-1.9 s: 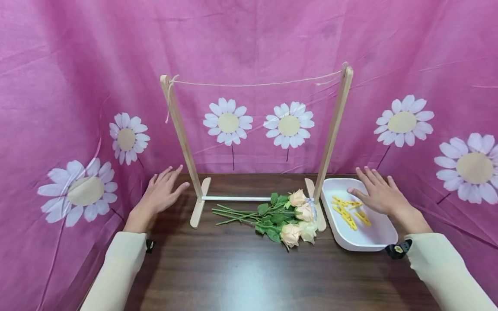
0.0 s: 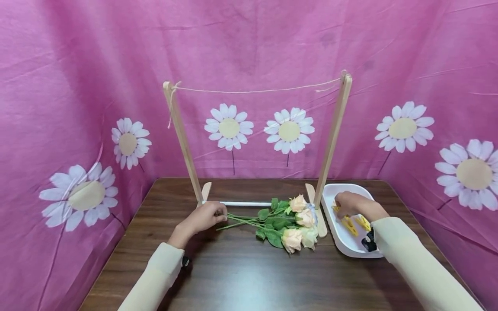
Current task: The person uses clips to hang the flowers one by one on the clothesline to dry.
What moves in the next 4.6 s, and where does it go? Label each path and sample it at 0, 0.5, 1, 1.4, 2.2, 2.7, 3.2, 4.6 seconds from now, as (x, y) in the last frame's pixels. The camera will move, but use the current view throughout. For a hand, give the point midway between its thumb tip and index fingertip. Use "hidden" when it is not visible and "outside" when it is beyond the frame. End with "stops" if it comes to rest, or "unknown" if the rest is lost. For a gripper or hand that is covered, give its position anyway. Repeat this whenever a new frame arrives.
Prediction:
peach rose with short leaves: (270, 230) (270, 231) (262, 229) (256, 218) (239, 187) (222, 170) (209, 148) (205, 137)
yellow clothes clip: (337, 210) (336, 203) (339, 195) (339, 185) (338, 166) (312, 160) (274, 142) (197, 87)
left hand: (230, 221) (231, 213) (235, 199) (242, 194) (238, 167) (223, 139) (213, 115) (204, 99)
right hand: (348, 217) (339, 210) (341, 201) (342, 189) (341, 170) (316, 164) (276, 145) (204, 72)

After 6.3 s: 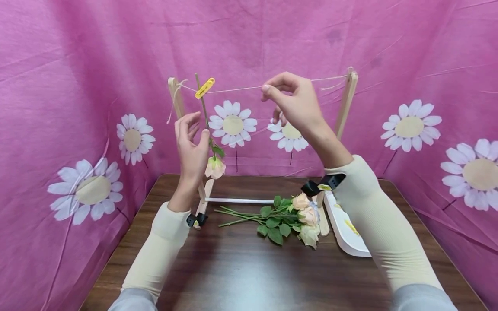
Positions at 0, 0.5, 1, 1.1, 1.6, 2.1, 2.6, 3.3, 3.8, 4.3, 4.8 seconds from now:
pale pink rose with dark stem: (281, 216) (281, 216) (281, 216) (281, 216) (281, 216) (280, 216) (278, 213) (277, 207) (275, 200) (279, 195) (279, 186)
yellow clothes clip: hidden (344, 206) (344, 206) (344, 206) (344, 206) (339, 205) (338, 204) (340, 195) (343, 186) (346, 175) (336, 177)
left hand: (207, 121) (227, 158) (240, 195) (241, 201) (240, 214) (240, 217) (242, 210) (248, 200) (251, 186) (266, 183) (273, 176)
right hand: (267, 86) (320, 125) (348, 173) (349, 180) (348, 201) (345, 210) (344, 211) (347, 202) (349, 190) (348, 178) (337, 180)

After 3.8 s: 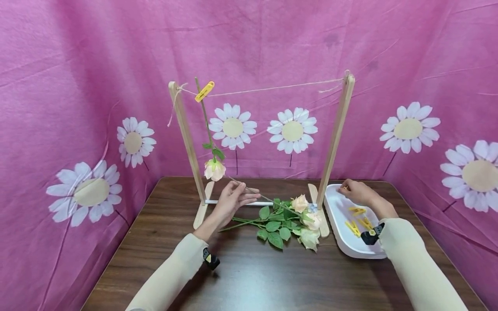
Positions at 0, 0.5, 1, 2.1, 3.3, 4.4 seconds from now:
pale pink rose with dark stem: (274, 201) (278, 197) (278, 188) (242, 147) (234, 136) (235, 137)
yellow clothes clip: (342, 187) (345, 177) (334, 178) (287, 162) (252, 105) (231, 90)
left hand: (251, 188) (265, 185) (272, 178) (247, 133) (239, 119) (240, 117)
right hand: (348, 192) (347, 180) (337, 182) (291, 165) (263, 96) (239, 79)

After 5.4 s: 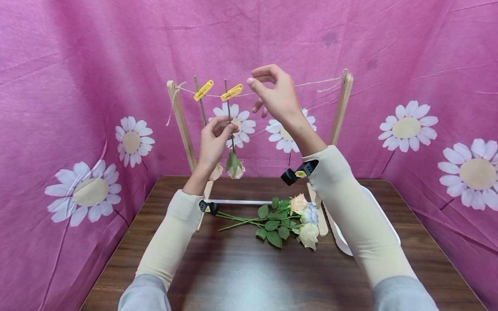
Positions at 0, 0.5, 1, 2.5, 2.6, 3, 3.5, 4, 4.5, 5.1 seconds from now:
leafy peach rose: (275, 210) (275, 210) (275, 210) (275, 210) (275, 210) (274, 211) (273, 210) (270, 203) (265, 192) (262, 182)
yellow clothes clip: hidden hidden hidden (354, 210) (354, 210) (352, 209) (349, 202) (348, 194) (342, 180) (337, 169)
left hand: (237, 121) (230, 124) (233, 145) (240, 226) (240, 229) (240, 227) (239, 220) (245, 207) (247, 188) (258, 174)
right hand: (253, 75) (292, 88) (334, 110) (362, 206) (363, 210) (363, 215) (360, 215) (354, 200) (346, 183) (341, 165)

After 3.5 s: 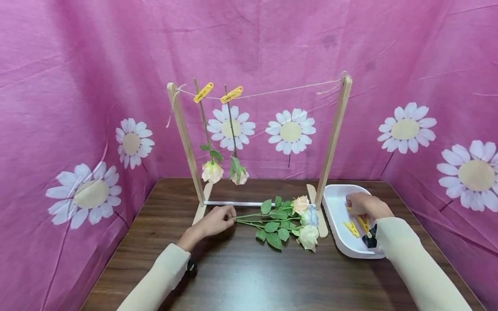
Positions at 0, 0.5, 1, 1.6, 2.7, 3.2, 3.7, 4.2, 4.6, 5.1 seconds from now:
leafy peach rose: (272, 212) (270, 204) (265, 194) (262, 183) (263, 166) (262, 147) (258, 140) stops
yellow clothes clip: (349, 204) (347, 195) (342, 181) (337, 170) (324, 137) (292, 120) (271, 93) (259, 95) stops
left hand: (239, 222) (245, 208) (247, 189) (258, 175) (268, 139) (268, 114) (264, 103) (263, 101) (263, 103) (264, 105)
right hand: (359, 216) (353, 201) (346, 184) (341, 167) (333, 137) (304, 116) (283, 84) (270, 86) stops

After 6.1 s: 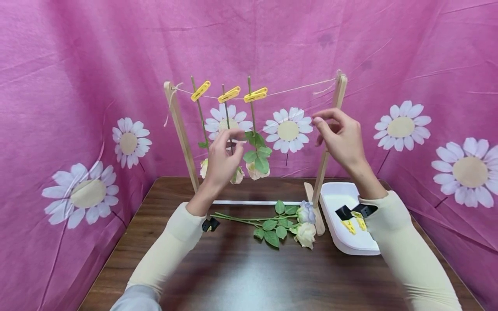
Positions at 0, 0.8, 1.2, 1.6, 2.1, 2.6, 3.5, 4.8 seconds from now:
pale blue rose: (278, 217) (278, 217) (278, 217) (278, 217) (277, 217) (276, 214) (274, 210) (279, 185)
yellow clothes clip: (349, 226) (349, 226) (349, 226) (349, 226) (349, 225) (342, 215) (341, 183) (338, 155)
left hand: (247, 138) (241, 197) (236, 206) (236, 218) (235, 220) (236, 216) (240, 203) (280, 173)
right hand: (321, 116) (349, 167) (350, 195) (354, 219) (353, 225) (347, 216) (345, 187) (342, 156)

